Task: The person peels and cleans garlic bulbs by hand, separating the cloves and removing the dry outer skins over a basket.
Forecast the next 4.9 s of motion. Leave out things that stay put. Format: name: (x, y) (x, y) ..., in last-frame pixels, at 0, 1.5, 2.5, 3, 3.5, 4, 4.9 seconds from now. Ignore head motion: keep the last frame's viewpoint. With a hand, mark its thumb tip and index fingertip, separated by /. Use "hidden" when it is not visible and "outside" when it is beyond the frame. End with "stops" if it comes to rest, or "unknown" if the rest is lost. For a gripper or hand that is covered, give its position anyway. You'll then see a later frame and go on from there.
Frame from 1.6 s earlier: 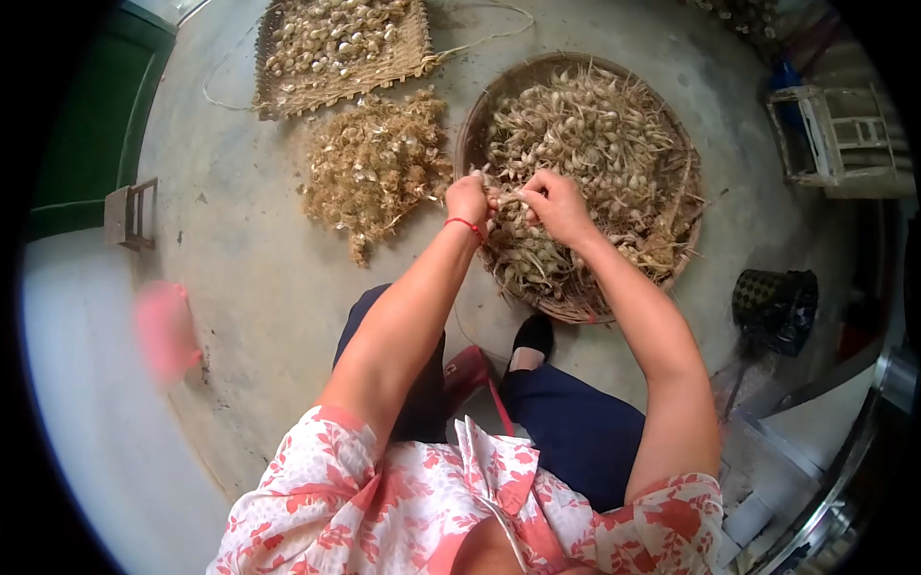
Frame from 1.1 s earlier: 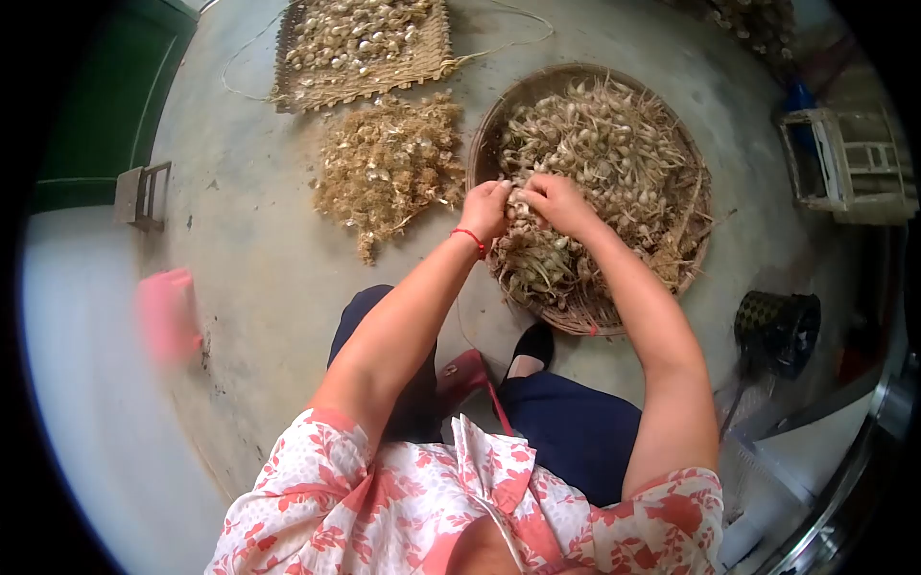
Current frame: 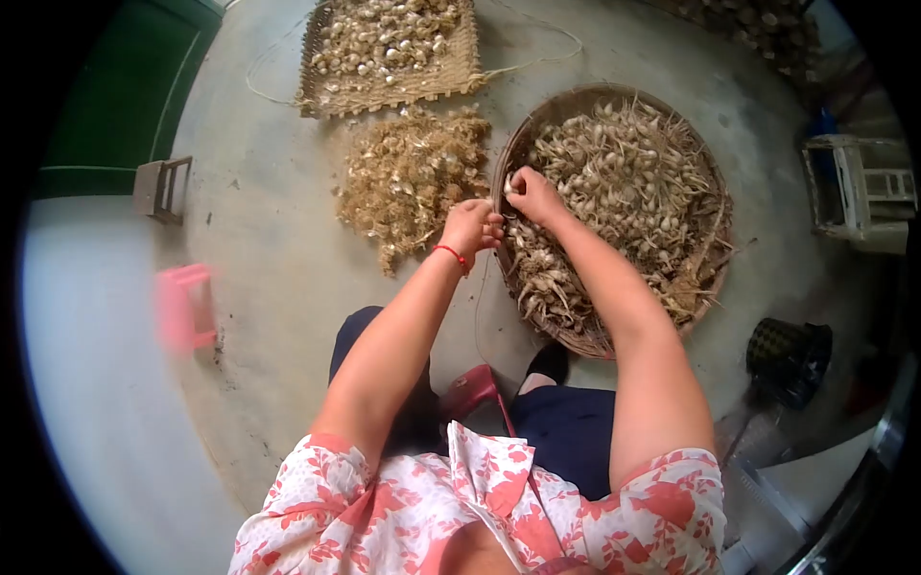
bunch of garlic bulbs with dry stems: (512, 233) (549, 250) (530, 237) (562, 242) (539, 239) (538, 246) (548, 247)
left hand: (490, 199)/(495, 207) (550, 229)/(549, 221) (510, 207)/(502, 206) (553, 210)/(559, 216) (539, 212)/(535, 211) (533, 225)/(525, 231) (545, 212)/(542, 214)
right hand: (508, 198)/(515, 188) (585, 205)/(581, 200) (562, 220)/(565, 219) (586, 221)/(578, 208) (543, 236)/(553, 238) (548, 230)/(549, 225) (561, 236)/(560, 241)

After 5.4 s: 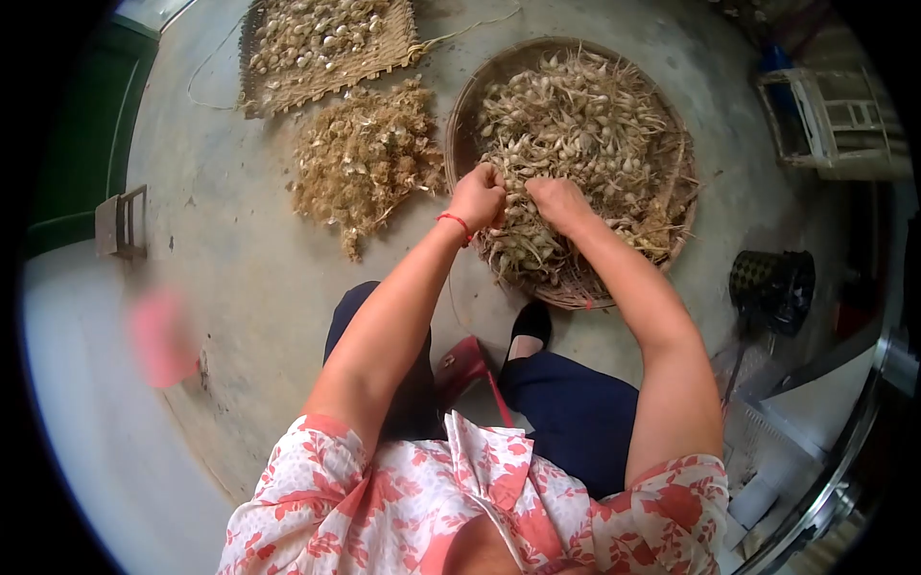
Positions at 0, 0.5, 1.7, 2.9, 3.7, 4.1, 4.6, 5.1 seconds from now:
bunch of garlic bulbs with dry stems: (512, 206) (499, 201) (514, 204) (504, 197) (498, 202) (508, 202) (489, 194) (508, 198)
left hand: (500, 189)/(497, 186) (490, 177)/(476, 158) (513, 177)/(514, 177) (496, 176)/(491, 172) (486, 180)/(481, 179) (498, 174)/(491, 178) (467, 162)/(472, 169) (497, 173)/(491, 182)
right hand: (538, 192)/(535, 192) (563, 192)/(561, 187) (520, 169)/(526, 182) (529, 139)/(528, 146) (537, 205)/(544, 198) (530, 194)/(539, 189) (502, 180)/(514, 186) (547, 158)/(553, 154)

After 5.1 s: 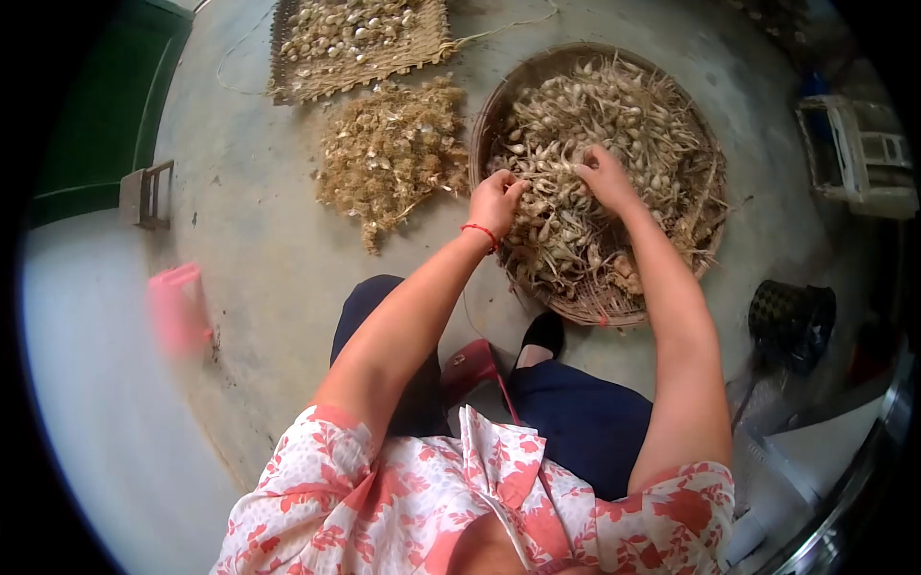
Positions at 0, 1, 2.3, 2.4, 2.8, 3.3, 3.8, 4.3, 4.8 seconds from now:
bunch of garlic bulbs with dry stems: (530, 207) (552, 214) (543, 217) (544, 220) (542, 219) (552, 211) (555, 211) (543, 216) (541, 207)
left hand: (521, 180)/(514, 189) (552, 177)/(550, 190) (546, 206)/(542, 184) (541, 207)/(538, 189) (536, 213)/(537, 201) (558, 185)/(557, 190) (553, 195)/(547, 189) (538, 196)/(535, 190) (534, 187)/(533, 180)
right hand: (574, 168)/(581, 164) (580, 180)/(577, 178) (540, 188)/(537, 173) (541, 188)/(540, 173) (614, 198)/(616, 189) (559, 196)/(553, 176) (568, 183)/(557, 180) (594, 229)/(596, 229) (573, 192)/(563, 179)

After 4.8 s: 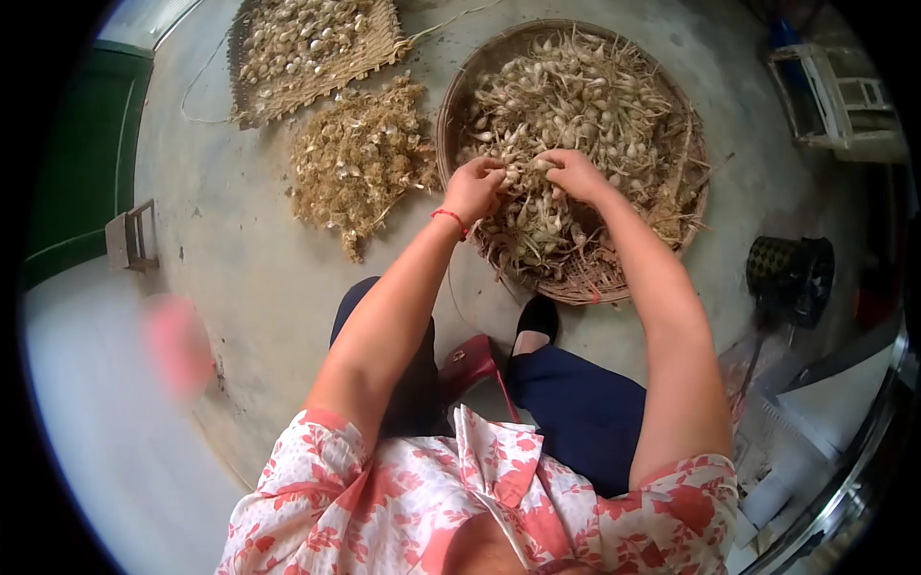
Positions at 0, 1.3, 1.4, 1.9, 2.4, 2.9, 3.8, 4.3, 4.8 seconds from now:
bunch of garlic bulbs with dry stems: (514, 191) (517, 210) (509, 206) (516, 202) (505, 200) (523, 179) (509, 190) (514, 197) (538, 208)
left hand: (504, 172)/(503, 166) (509, 198)/(504, 187) (503, 194)/(498, 185) (512, 171)/(512, 175) (492, 181)/(489, 181) (513, 157)/(516, 152) (500, 180)/(497, 178) (511, 183)/(504, 171) (532, 196)/(529, 195)
right hand: (546, 172)/(535, 160) (568, 161)/(576, 170) (555, 155)/(563, 161) (518, 181)/(521, 184) (555, 136)/(553, 123) (527, 151)/(517, 151) (516, 164)/(519, 167) (551, 176)/(546, 158) (535, 183)/(542, 197)

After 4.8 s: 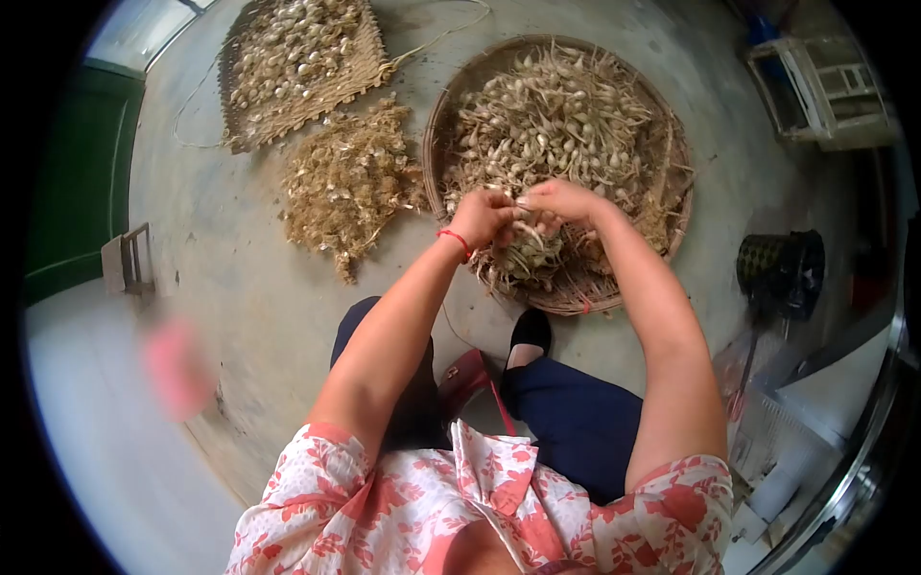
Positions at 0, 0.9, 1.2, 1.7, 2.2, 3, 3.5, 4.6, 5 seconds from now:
bunch of garlic bulbs with dry stems: (524, 223) (508, 225) (482, 215) (530, 216) (489, 230) (523, 204) (503, 207) (500, 182) (516, 194)
left hand: (517, 211)/(515, 210) (503, 206)/(506, 205) (473, 199)/(477, 201) (521, 199)/(525, 195) (484, 215)/(485, 214) (522, 190)/(525, 184) (506, 195)/(505, 183) (482, 168)/(483, 161) (498, 176)/(499, 171)
right hand: (520, 198)/(528, 211) (540, 162)/(533, 141) (524, 172)/(519, 152) (534, 207)/(526, 199) (489, 168)/(483, 158) (528, 204)/(528, 175) (509, 208)/(503, 185) (492, 174)/(489, 157) (539, 166)/(531, 158)

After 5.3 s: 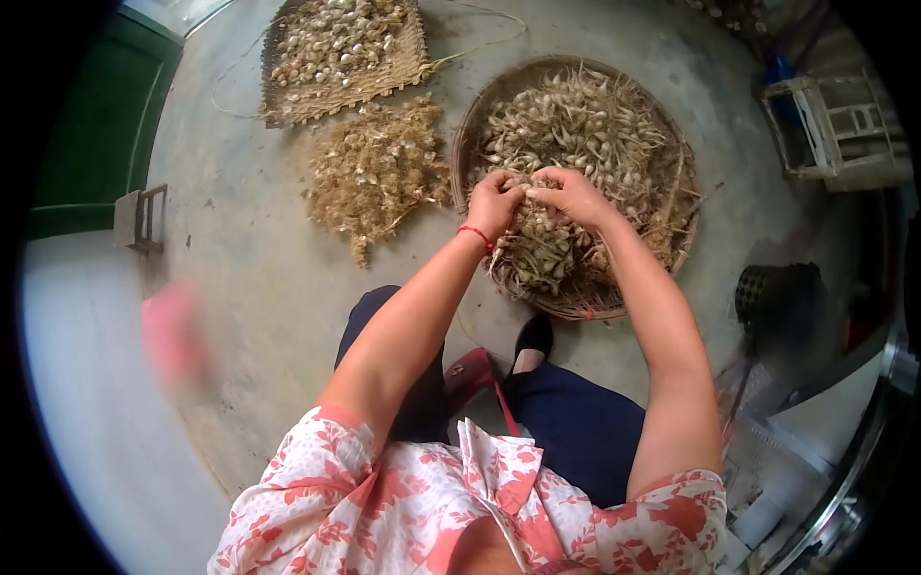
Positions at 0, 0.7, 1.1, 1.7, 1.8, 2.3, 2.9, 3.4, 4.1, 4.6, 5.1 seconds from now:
bunch of garlic bulbs with dry stems: (530, 208) (522, 210) (511, 210) (505, 200) (514, 201) (523, 194) (513, 190) (493, 201) (502, 211) (511, 187) (512, 194)
left hand: (524, 183)/(521, 182) (513, 183)/(515, 196) (505, 192)/(506, 183) (482, 167)/(487, 170) (493, 172)/(498, 172) (509, 172)/(508, 173) (509, 172)/(516, 174) (475, 171)/(474, 183) (493, 199)/(490, 200) (499, 166)/(502, 166) (506, 180)/(504, 180)
right hand: (533, 191)/(531, 185) (531, 196)/(531, 190) (529, 178)/(531, 169) (532, 181)/(535, 180) (541, 183)/(544, 182) (534, 169)/(532, 174) (513, 167)/(515, 160) (491, 183)/(493, 176) (500, 141)/(492, 122) (541, 124)/(542, 124) (534, 154)/(529, 168)

